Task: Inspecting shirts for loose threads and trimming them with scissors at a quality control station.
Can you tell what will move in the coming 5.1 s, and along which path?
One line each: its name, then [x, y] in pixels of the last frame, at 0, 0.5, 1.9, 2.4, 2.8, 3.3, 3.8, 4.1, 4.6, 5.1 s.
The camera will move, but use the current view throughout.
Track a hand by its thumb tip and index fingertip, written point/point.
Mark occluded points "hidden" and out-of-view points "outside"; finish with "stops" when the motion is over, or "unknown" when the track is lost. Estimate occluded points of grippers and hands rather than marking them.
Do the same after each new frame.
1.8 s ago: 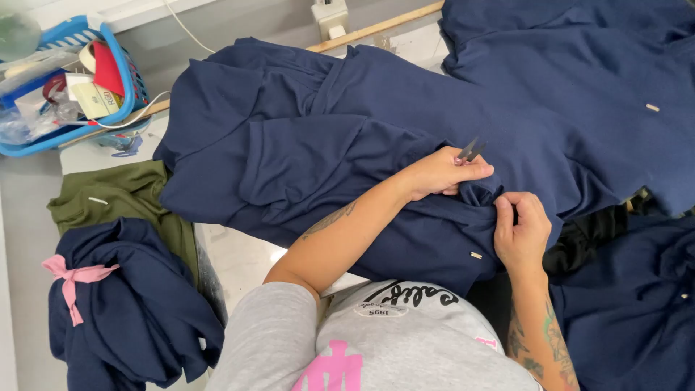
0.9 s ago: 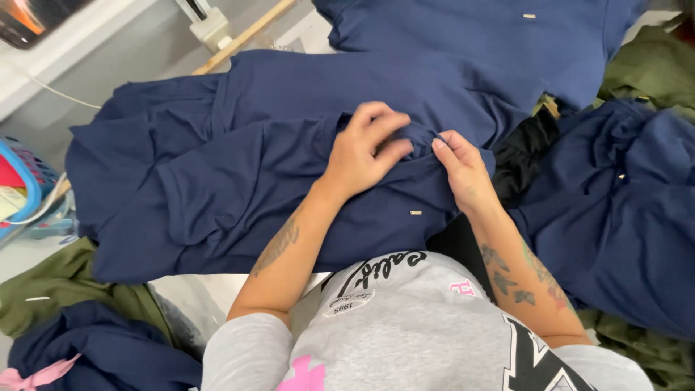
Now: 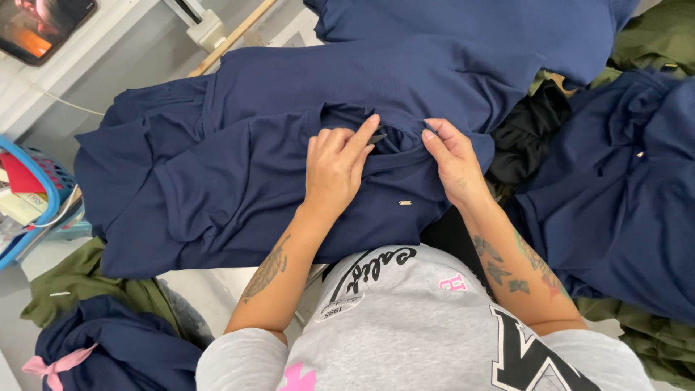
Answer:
small thread snips: [375, 138] hidden [378, 145] [366, 137] [374, 149] [382, 164] [385, 155] [386, 156] [382, 153] [376, 156]
left hand: [368, 143]/[376, 118] [374, 138]/[385, 119] [376, 155]/[377, 131] [368, 146]/[364, 121] [406, 154]/[407, 149] [387, 174]/[384, 155] [387, 162]/[386, 148] [389, 163]/[386, 149] [384, 161]/[383, 144] [379, 165]/[378, 148]
right hand: [428, 133]/[416, 129] [427, 135]/[415, 128] [408, 147]/[404, 143] [416, 139]/[405, 139] [423, 142]/[418, 135] [415, 138]/[407, 135] [411, 143]/[404, 145] [409, 144]/[403, 146] [418, 139]/[401, 142] [416, 142]/[398, 146]

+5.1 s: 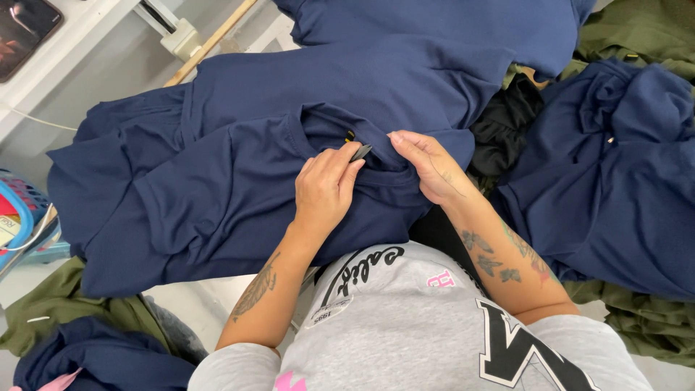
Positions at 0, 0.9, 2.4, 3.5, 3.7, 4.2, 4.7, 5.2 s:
small thread snips: [359, 153] [369, 155] [367, 135] [357, 133] [351, 125] [352, 137] [362, 179] [362, 181]
left hand: [362, 161]/[361, 144] [370, 162]/[368, 145] [373, 138]/[379, 130] [387, 145]/[388, 130] [379, 134]/[378, 121] [387, 149]/[385, 128] [366, 151]/[363, 170] [366, 153]/[361, 174]
right hand: [397, 138]/[381, 143] [397, 137]/[386, 134] [414, 165]/[421, 118] [408, 151]/[409, 111] [403, 154]/[413, 108] [393, 163]/[407, 115] [426, 152]/[425, 184] [424, 152]/[425, 185]

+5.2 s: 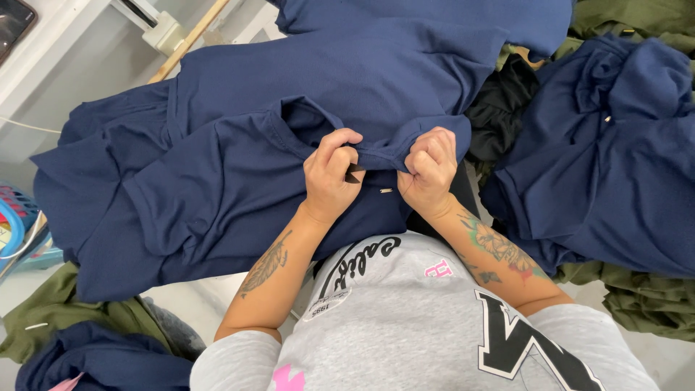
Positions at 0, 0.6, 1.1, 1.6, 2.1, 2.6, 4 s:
small thread snips: [352, 174] [343, 164] [340, 167] [332, 156] [330, 157] [331, 158] [181, 238]
navy blue T-shirt: [270, 187] [269, 188] [269, 189] [271, 189] [271, 189] [271, 189] [288, 182]
left hand: [355, 145]/[351, 167] [346, 141]/[352, 139] [344, 143]/[349, 148] [344, 138]/[341, 146] [345, 139]/[339, 147] [345, 138]/[339, 148] [208, 247]/[176, 236]
right hand: [414, 141]/[416, 175] [416, 148]/[415, 179] [416, 145]/[415, 177] [406, 152]/[404, 181] [407, 153]/[405, 181] [408, 154]/[405, 182] [453, 172]/[446, 164]

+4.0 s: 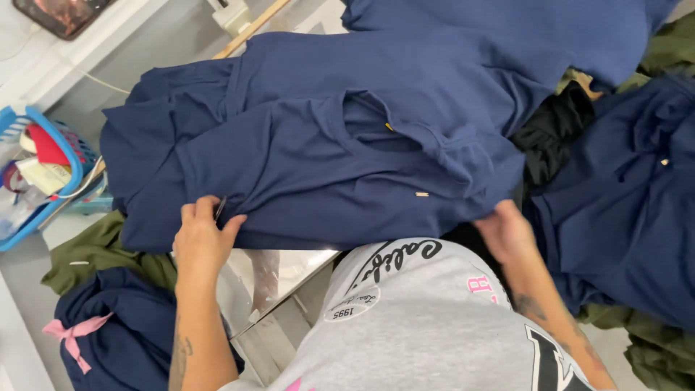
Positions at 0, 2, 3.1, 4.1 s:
small thread snips: [219, 209] outside hidden [519, 41]
navy blue T-shirt: [326, 174] outside outside outside
navy blue T-shirt: [624, 217] [624, 217] outside [566, 193]
left hand: [242, 222]/[215, 206] outside outside [549, 55]/[534, 63]
right hand: [490, 190]/[484, 181] outside outside outside/[683, 136]

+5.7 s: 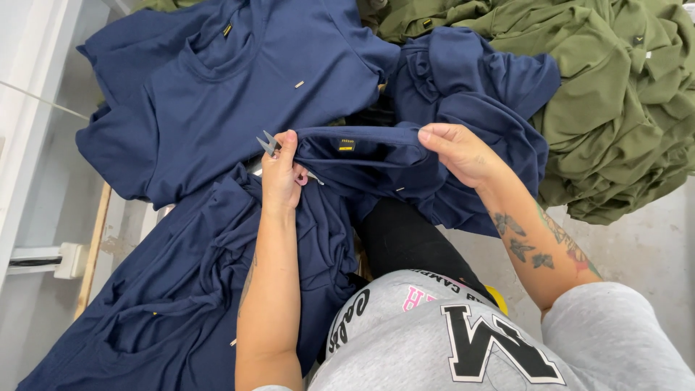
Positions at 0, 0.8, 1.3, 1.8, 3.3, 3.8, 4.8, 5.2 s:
small thread snips: [269, 146] [359, 178] [342, 153] [363, 159] hidden [361, 152] [369, 156] [361, 163]
navy blue T-shirt: [440, 176] [459, 161] stops
left hand: [291, 133]/[297, 142] [364, 161]/[366, 160] [358, 158]/[349, 140] [365, 165]/[366, 147] [361, 155]/[367, 157] [358, 156]/[360, 131] [366, 162]/[371, 144] [368, 161]/[375, 144]
right hand: [419, 137]/[412, 140] [378, 166]/[375, 159] [383, 156]/[380, 152] [384, 159]/[378, 153] [378, 163]/[374, 157] [392, 146]/[387, 136] [387, 150]/[381, 144] [386, 153]/[379, 145]

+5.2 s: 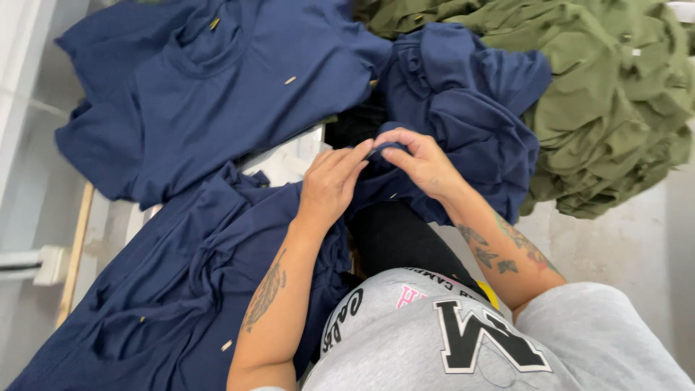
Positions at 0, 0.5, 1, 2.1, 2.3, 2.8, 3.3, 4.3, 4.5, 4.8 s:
small thread snips: [356, 163] [346, 172] [343, 170] [346, 172] [337, 167] [331, 167] [334, 165] [335, 171] stops
left hand: [363, 161]/[371, 143] [365, 162]/[367, 154] [363, 161]/[364, 157] [364, 167]/[362, 162] [356, 159]/[357, 159] [348, 156]/[348, 158] [351, 157]/[343, 157] stops
right hand: [382, 152]/[375, 143] [379, 162]/[376, 149] [380, 153]/[383, 131] [389, 146]/[383, 127] [373, 166]/[367, 147] [376, 161]/[376, 147] [401, 137]/[393, 139] [406, 138]/[400, 148] stops

